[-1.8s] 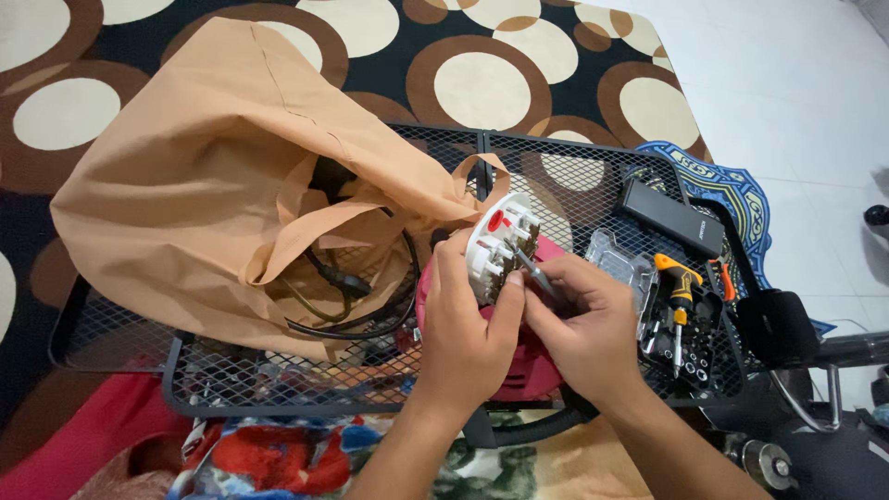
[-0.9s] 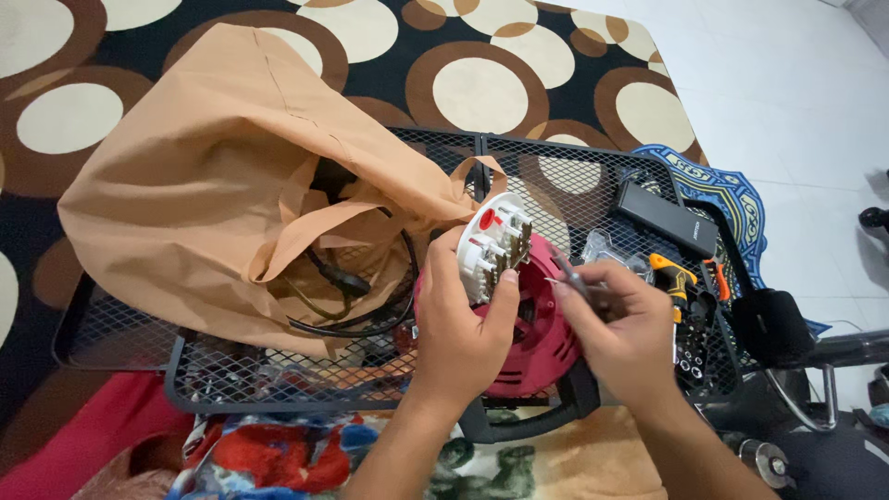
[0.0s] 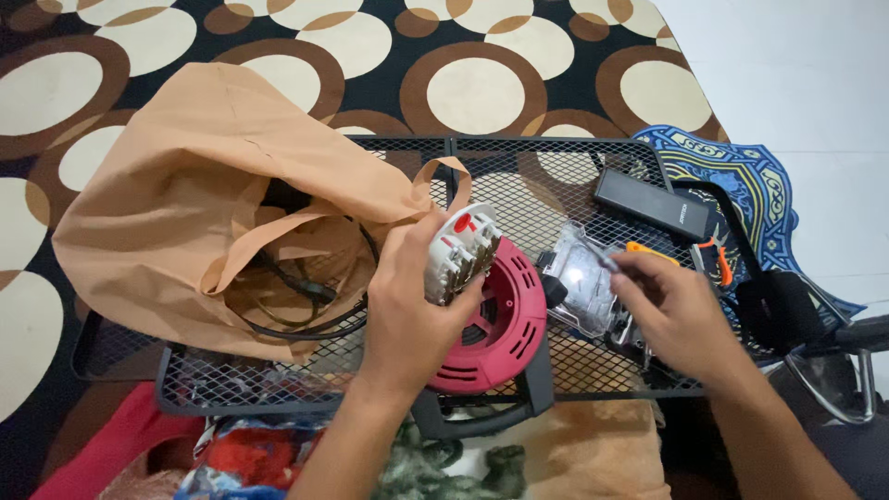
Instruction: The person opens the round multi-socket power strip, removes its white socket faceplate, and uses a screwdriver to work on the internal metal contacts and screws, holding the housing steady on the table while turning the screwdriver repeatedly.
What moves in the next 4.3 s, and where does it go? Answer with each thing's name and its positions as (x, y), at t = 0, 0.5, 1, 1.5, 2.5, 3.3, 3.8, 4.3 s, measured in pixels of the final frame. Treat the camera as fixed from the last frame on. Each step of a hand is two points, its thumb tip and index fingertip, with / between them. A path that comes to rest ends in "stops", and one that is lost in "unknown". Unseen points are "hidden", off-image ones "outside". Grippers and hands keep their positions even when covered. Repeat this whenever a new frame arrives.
white round socket faceplate: (463, 253) (458, 258) (461, 260) (471, 259) (480, 261) (487, 261) (478, 260) (480, 257)
slim gray screwdriver: (608, 262) (544, 304) (545, 302) (558, 297) (552, 285) (565, 285) (551, 279) (557, 277)
left hand: (478, 279)/(443, 211) (477, 288)/(443, 209) (479, 292)/(448, 214) (486, 290)/(458, 214) (495, 290)/(472, 235) (498, 296)/(476, 237) (493, 289)/(468, 235) (493, 286)/(469, 234)
right hand: (611, 282)/(609, 263) (546, 316)/(535, 291) (547, 312)/(536, 291) (564, 312)/(553, 292) (566, 302)/(572, 293) (584, 288)/(578, 325) (553, 297)/(568, 279) (571, 284)/(580, 287)

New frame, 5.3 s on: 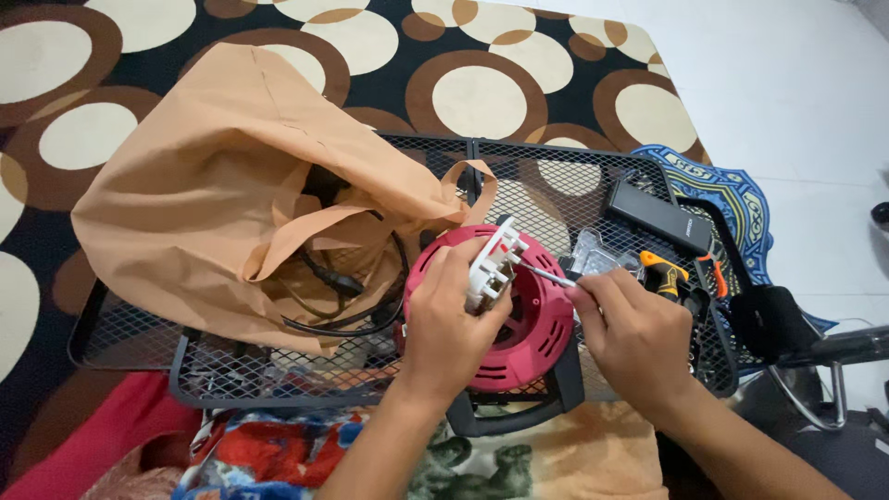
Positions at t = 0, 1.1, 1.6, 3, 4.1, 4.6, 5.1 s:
white round socket faceplate: (493, 262) (503, 260) (508, 261) (511, 259) (508, 257) (494, 264) (471, 269)
slim gray screwdriver: (563, 282) (575, 285) (577, 278) (583, 280) (598, 281) (581, 288) (568, 294)
left hand: (506, 290)/(488, 241) (516, 293)/(496, 243) (516, 295)/(499, 243) (522, 294)/(504, 244) (521, 286)/(497, 238) (507, 291)/(485, 243) (490, 292)/(463, 252)
right hand: (570, 292)/(582, 289) (583, 302)/(592, 298) (586, 287)/(594, 289) (597, 291)/(608, 288) (594, 299)/(618, 286) (575, 296)/(598, 286) (554, 300)/(557, 282)

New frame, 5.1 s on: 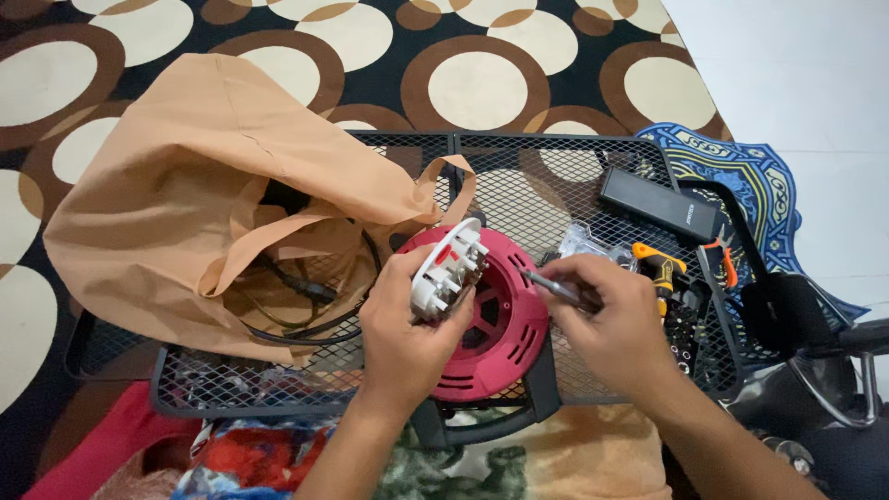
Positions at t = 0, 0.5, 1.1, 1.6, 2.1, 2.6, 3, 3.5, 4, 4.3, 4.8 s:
white round socket faceplate: (449, 268) (463, 270) (457, 267) (456, 264) (461, 259) (469, 268) (454, 264) (454, 262) (461, 257) stops
slim gray screwdriver: (558, 289) (527, 276) (511, 284) (499, 306) (649, 283) (649, 273) (540, 302) (518, 322) (529, 341) (645, 295) (654, 280)
left hand: (470, 291)/(439, 251) (478, 299)/(452, 249) (476, 293)/(444, 248) (480, 289)/(446, 242) (483, 287)/(452, 238) (490, 297)/(461, 237) (480, 296)/(443, 233) (478, 294)/(445, 232) (486, 282)/(452, 221) (465, 261)/(456, 215) (446, 260)/(436, 205)
right hand: (544, 296)/(547, 276) (512, 278)/(510, 268) (503, 285)/(509, 260) (504, 279)/(510, 266) (634, 292)/(638, 271) (628, 274)/(634, 260) (511, 291)/(512, 254) (503, 294)/(497, 275) (538, 306)/(517, 284) (636, 285)/(632, 264) (637, 295)/(641, 265)

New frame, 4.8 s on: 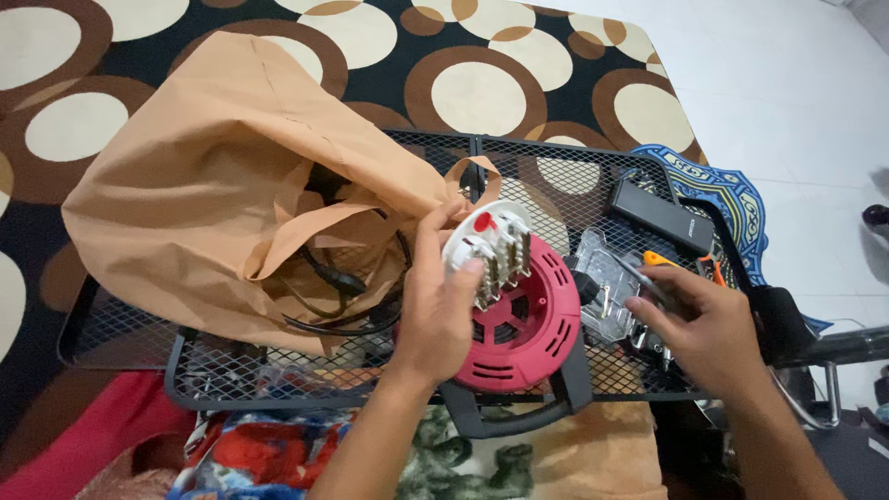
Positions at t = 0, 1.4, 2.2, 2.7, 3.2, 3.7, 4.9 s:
white round socket faceplate: (489, 251) (467, 250) (487, 237) (498, 229) (511, 238) (493, 234) (494, 239)
slim gray screwdriver: (653, 289) (519, 320) (538, 302) (552, 292) (559, 304) (547, 295) (547, 307)
left hand: (476, 259)/(466, 206) (460, 258)/(471, 228) (488, 254)/(489, 214) (502, 250)/(501, 208) (521, 275)/(506, 220) (500, 258)/(494, 212) (500, 269)/(491, 224)
right hand: (637, 303)/(640, 275) (526, 327)/(512, 316) (547, 321)/(556, 310) (575, 317)/(573, 288) (573, 304)/(564, 324) (556, 310)/(565, 297) (562, 313)/(559, 308)

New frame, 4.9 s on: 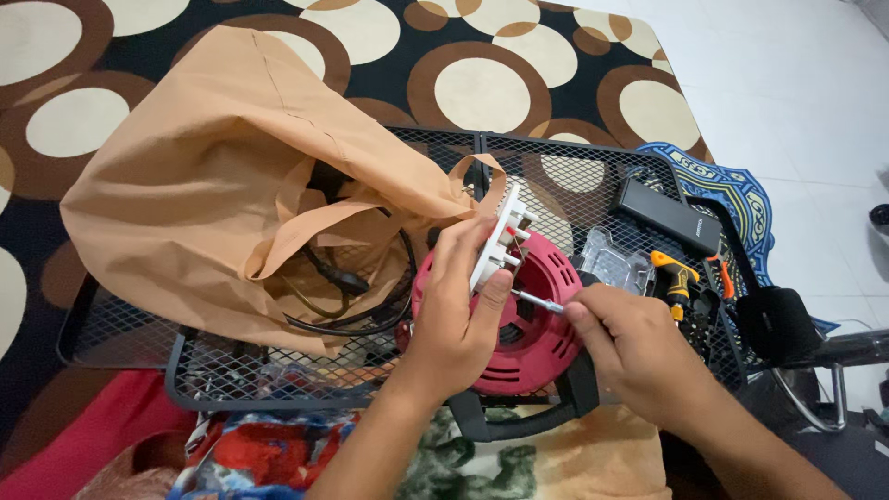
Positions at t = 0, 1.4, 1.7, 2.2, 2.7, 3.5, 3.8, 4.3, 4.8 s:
white round socket faceplate: (500, 237) (492, 229) (491, 228) (489, 226) (492, 228) (477, 234) stops
slim gray screwdriver: (553, 307) (553, 293) (554, 296) (555, 294) (555, 295) (545, 306) (533, 301) (543, 306) (547, 304)
left hand: (507, 268)/(497, 223) (487, 245)/(493, 214) (488, 246)/(492, 211) (485, 240)/(489, 209) (480, 244)/(496, 213) (468, 270)/(479, 224) (491, 281)/(481, 223) (498, 275)/(489, 223) (498, 274)/(488, 222)
right hand: (568, 313)/(565, 308) (561, 313)/(572, 298) (566, 314)/(570, 301) (557, 312)/(572, 299) (571, 304)/(581, 300) (544, 326)/(563, 297) (545, 319)/(561, 305) (554, 322)/(569, 305) (554, 321)/(565, 304)

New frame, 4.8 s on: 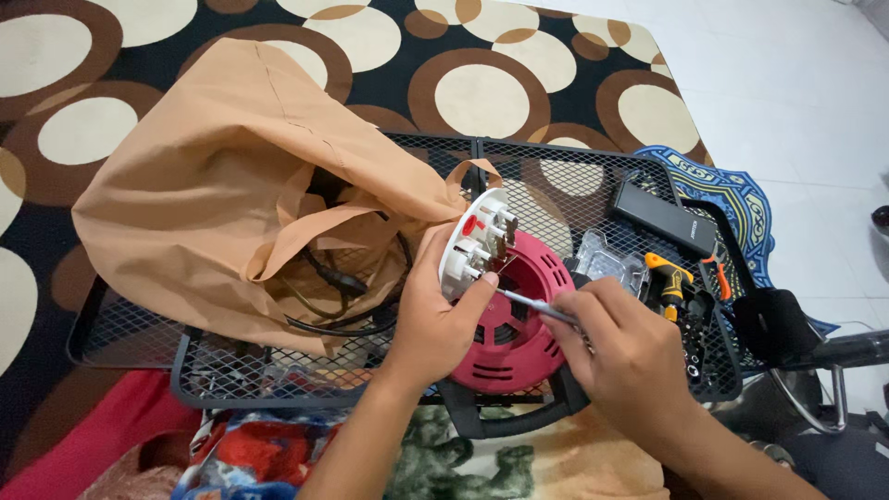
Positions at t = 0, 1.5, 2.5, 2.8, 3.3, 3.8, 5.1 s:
white round socket faceplate: (476, 243) (476, 240) (474, 241) (489, 247) (511, 241) (500, 239) (492, 251)
slim gray screwdriver: (542, 307) (501, 277) (532, 288) (647, 267) (630, 268) (526, 276) (612, 289)
left hand: (493, 277)/(483, 227) (490, 276)/(483, 229) (491, 270)/(470, 214) (494, 273)/(465, 202) (509, 263)/(501, 195) (499, 261)/(501, 196) (480, 283)/(485, 221)
right hand: (548, 323)/(559, 307) (496, 293)/(502, 276) (532, 298)/(536, 288) (633, 275)/(644, 265) (612, 278)/(619, 265) (509, 289)/(514, 267) (614, 303)/(612, 286)

